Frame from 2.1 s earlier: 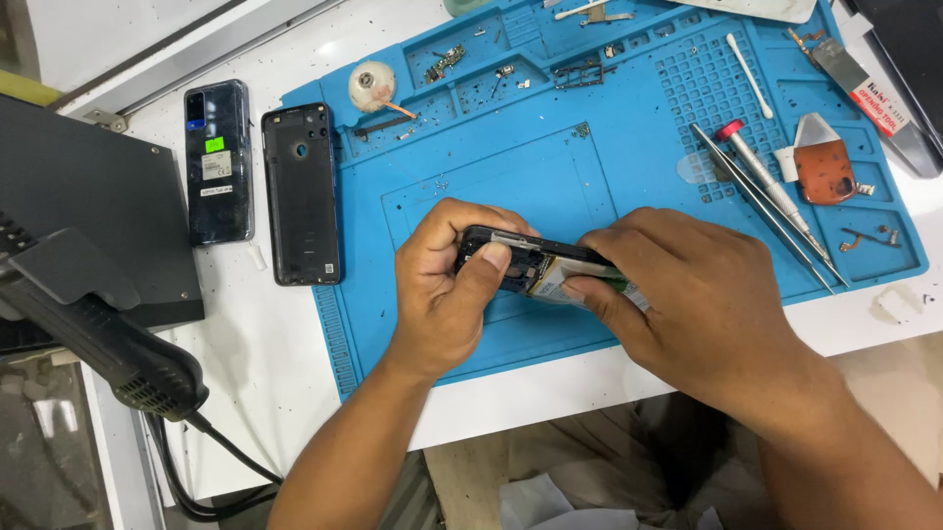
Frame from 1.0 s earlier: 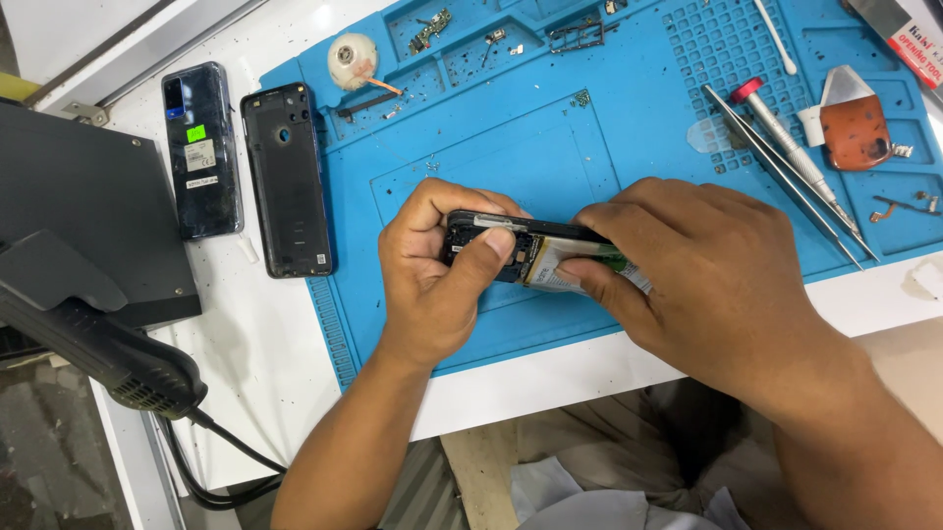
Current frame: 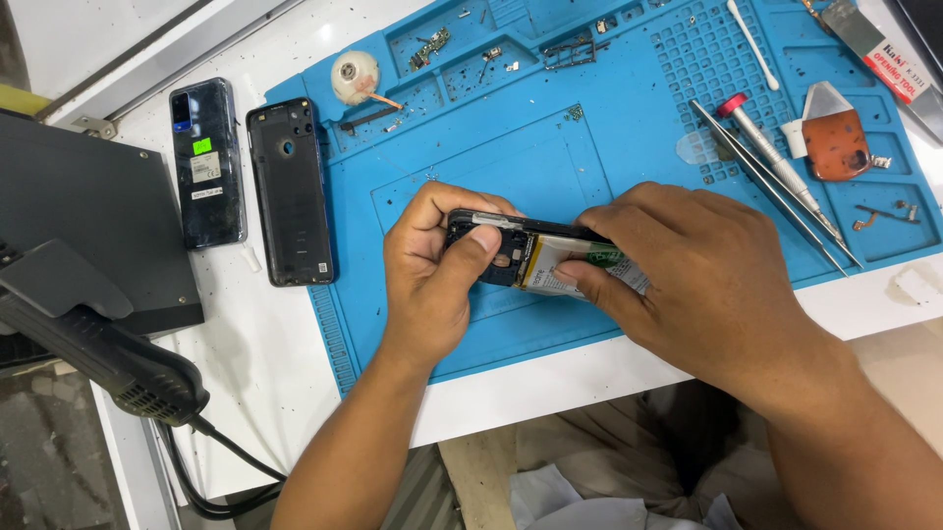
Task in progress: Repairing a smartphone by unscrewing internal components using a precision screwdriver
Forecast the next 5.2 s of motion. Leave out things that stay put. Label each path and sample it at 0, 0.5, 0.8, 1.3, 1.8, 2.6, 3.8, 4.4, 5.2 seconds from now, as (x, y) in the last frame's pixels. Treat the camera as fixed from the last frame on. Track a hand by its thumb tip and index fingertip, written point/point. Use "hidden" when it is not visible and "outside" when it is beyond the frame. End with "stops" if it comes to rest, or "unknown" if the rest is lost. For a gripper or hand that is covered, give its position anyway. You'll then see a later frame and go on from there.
opened smartphone with exposed battery: (545, 256) (547, 253) (554, 257) (555, 266) (561, 271) stops
silver precision screwdriver with red cap: (778, 165) (778, 165) (778, 165) (778, 165) (778, 165) (768, 148) outside (587, 186) (492, 156)
left hand: (487, 226)/(495, 215) (487, 217)/(491, 212) (480, 215)/(481, 221) (491, 228)/(490, 231) (491, 243)/(489, 238) (488, 199)/(480, 229) (483, 202)/(485, 211) (298, 221)/(342, 182) (313, 221)/(359, 185)
right hand: (564, 264)/(587, 219) (574, 259)/(595, 212) (588, 296)/(598, 198) (584, 320)/(586, 204) (586, 326)/(585, 208) (789, 154)/(777, 171) outside (631, 161)/(608, 146) (522, 168)/(508, 165)

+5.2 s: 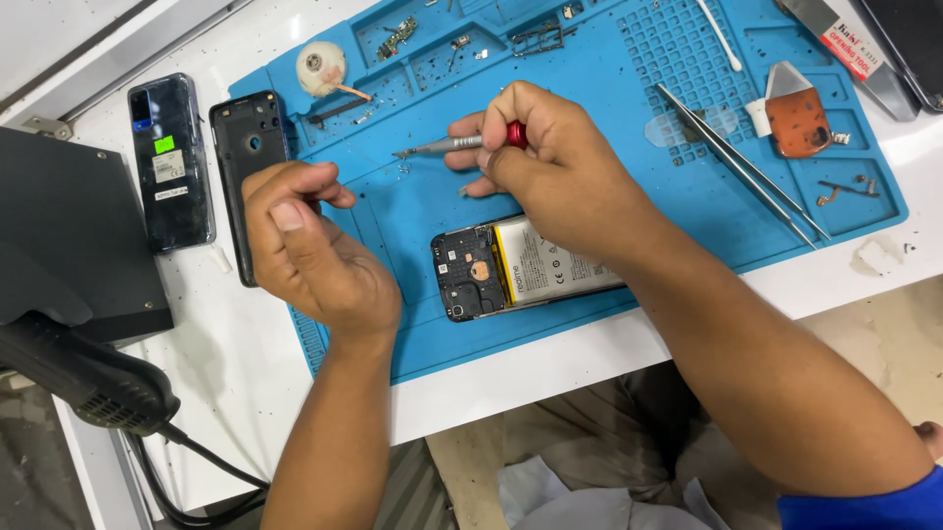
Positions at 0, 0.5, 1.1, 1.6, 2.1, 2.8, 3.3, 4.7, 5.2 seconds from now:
silver precision screwdriver with red cap: (464, 143) (465, 159) (521, 143) (589, 141) (609, 144) (628, 155) (612, 159) (621, 157) (611, 167)
left hand: (279, 211)/(328, 175) (280, 215)/(328, 182) (408, 174)/(396, 127) (508, 212)/(508, 179) (524, 217)/(510, 180) (527, 231)/(517, 196) (508, 232)/(504, 207) (509, 237)/(500, 201) (503, 228)/(501, 212)
right hand: (496, 155)/(482, 152) (509, 171)/(493, 170) (541, 125)/(557, 106) (611, 120)/(628, 67) (608, 143)/(659, 63) (638, 147)/(675, 84) (618, 151)/(656, 87) (628, 140)/(677, 87) (607, 153)/(654, 111)

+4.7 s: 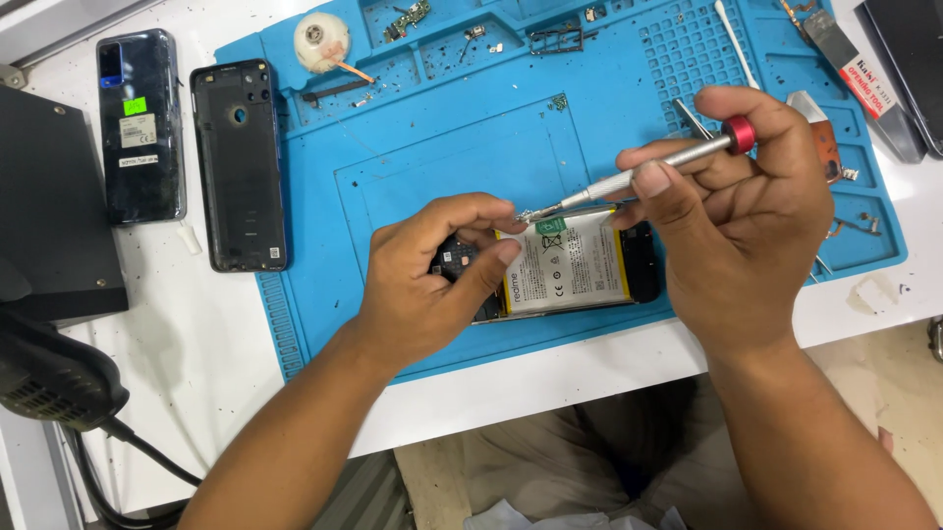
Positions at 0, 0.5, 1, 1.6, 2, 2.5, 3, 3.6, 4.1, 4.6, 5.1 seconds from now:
silver precision screwdriver with red cap: (639, 175) (628, 185) (639, 182) (635, 197) (634, 205) (642, 198) (794, 153) (768, 165) (763, 168) (751, 161) (768, 164)
left hand: (513, 248)/(507, 209) (506, 238)/(507, 221) (487, 221)/(495, 207) (494, 225)/(500, 216) (503, 230)/(507, 219) (515, 242)/(510, 211) (538, 278)/(535, 244) (603, 388)/(625, 305) (597, 390)/(625, 303) stops
right hand: (650, 158)/(705, 109) (627, 170)/(679, 131) (664, 157)/(722, 113) (640, 188)/(717, 138) (621, 214)/(706, 139) (629, 205)/(728, 124) (765, 160)/outside (746, 172)/(881, 88) (737, 179)/(858, 94) (727, 170)/(842, 85) (751, 165)/(874, 77)

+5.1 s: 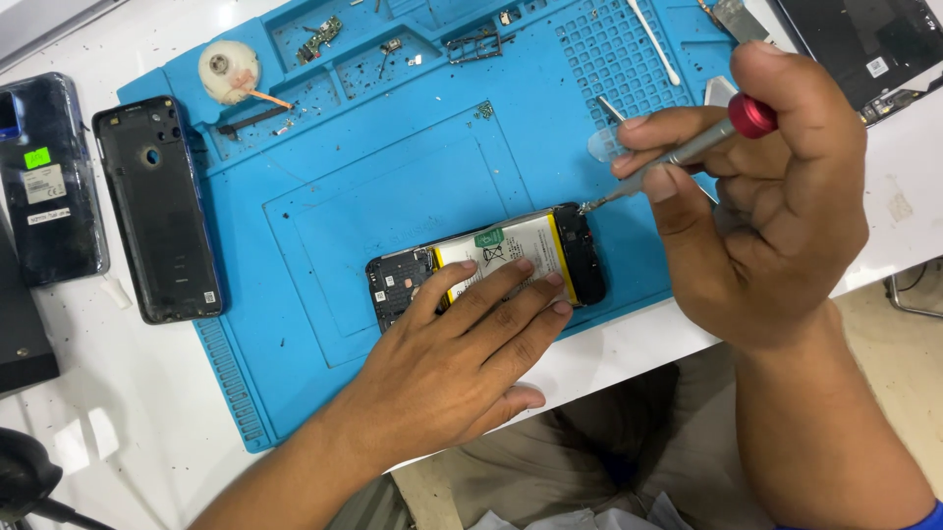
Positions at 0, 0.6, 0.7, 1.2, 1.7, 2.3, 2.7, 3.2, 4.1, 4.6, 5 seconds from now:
silver precision screwdriver with red cap: (675, 159) (652, 167) (638, 171) (636, 166) (645, 166) (640, 163) (639, 168) (645, 166) (597, 197) (572, 217) (584, 214)
left hand: (547, 394)/(562, 307) (547, 396)/(560, 306) (549, 396)/(562, 307) (545, 400)/(563, 305) (547, 399)/(561, 307) (550, 401)/(560, 307) (549, 403)/(559, 308) (552, 401)/(561, 307) (483, 304)/(471, 292) (470, 297)/(463, 302) (458, 300)/(460, 298)
right hand: (663, 160)/(757, 66) (640, 173)/(709, 89) (629, 186)/(686, 95) (623, 179)/(666, 92) (597, 180)/(685, 108) (627, 171)/(669, 91) (604, 179)/(671, 112) (597, 175)/(677, 114) (569, 210)/(662, 92) (546, 240)/(633, 116) (563, 235)/(659, 110)

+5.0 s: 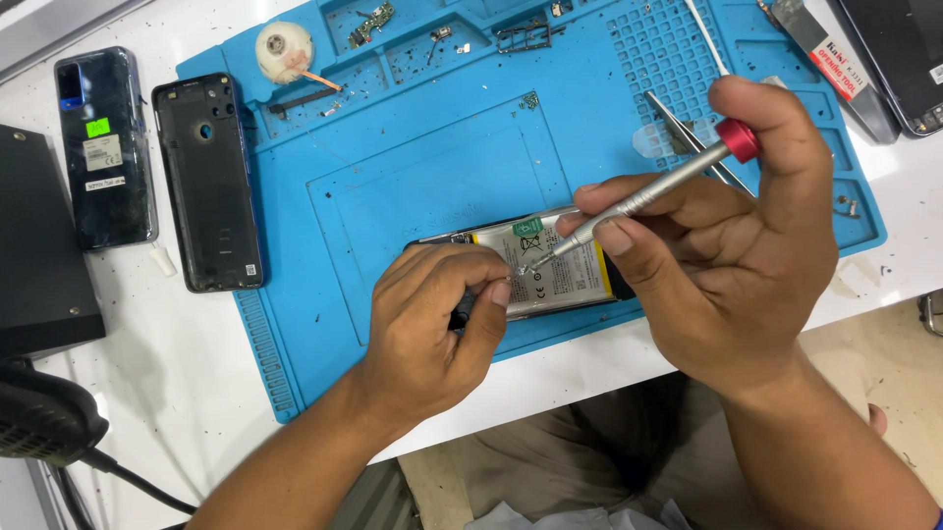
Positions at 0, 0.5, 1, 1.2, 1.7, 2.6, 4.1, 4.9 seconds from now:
silver precision screwdriver with red cap: (637, 202) (637, 202) (638, 205) (680, 201) (692, 247) (662, 285) (674, 252) (667, 266)
right hand: (613, 222)/(726, 99) (610, 220)/(720, 103) (616, 226)/(733, 106) (647, 240)/(757, 103) (673, 268)/(728, 179) (639, 315)/(657, 248) (664, 274)/(683, 182) (625, 292)/(679, 220)

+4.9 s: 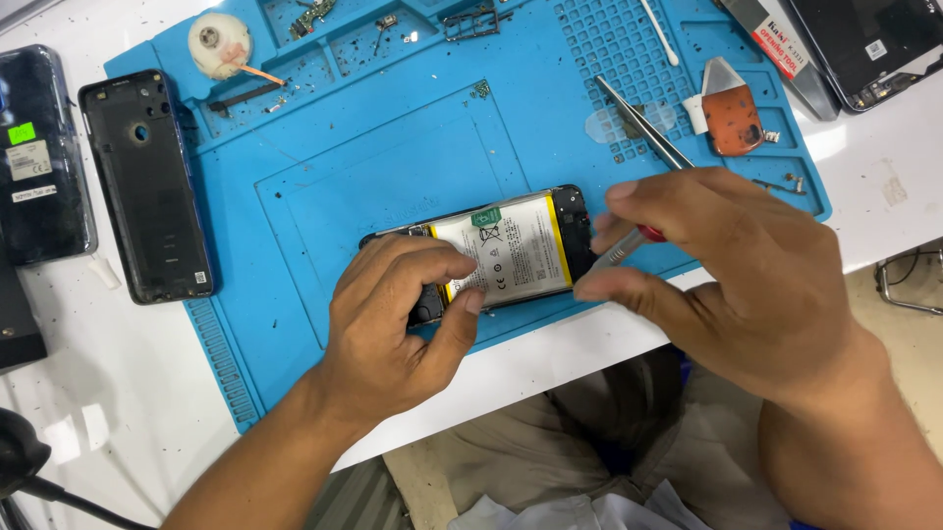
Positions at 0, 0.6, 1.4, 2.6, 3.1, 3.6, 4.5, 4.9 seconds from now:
silver precision screwdriver with red cap: (619, 252) (650, 208) (585, 210) (588, 212) (585, 215) (583, 218) (644, 178) (616, 194)
left hand: (471, 285)/(463, 267) (489, 297)/(483, 290) (480, 288)/(476, 287) (458, 297)/(469, 304) (454, 297)/(464, 305) (458, 296)/(469, 300) (462, 301)/(476, 290) (463, 300)/(476, 290)
right hand: (580, 280)/(626, 205) (628, 225)/(710, 113) (566, 224)/(641, 119) (571, 224)/(651, 114) (569, 225)/(651, 122) (567, 230)/(651, 130) (620, 186)/(694, 94) (602, 224)/(635, 125)

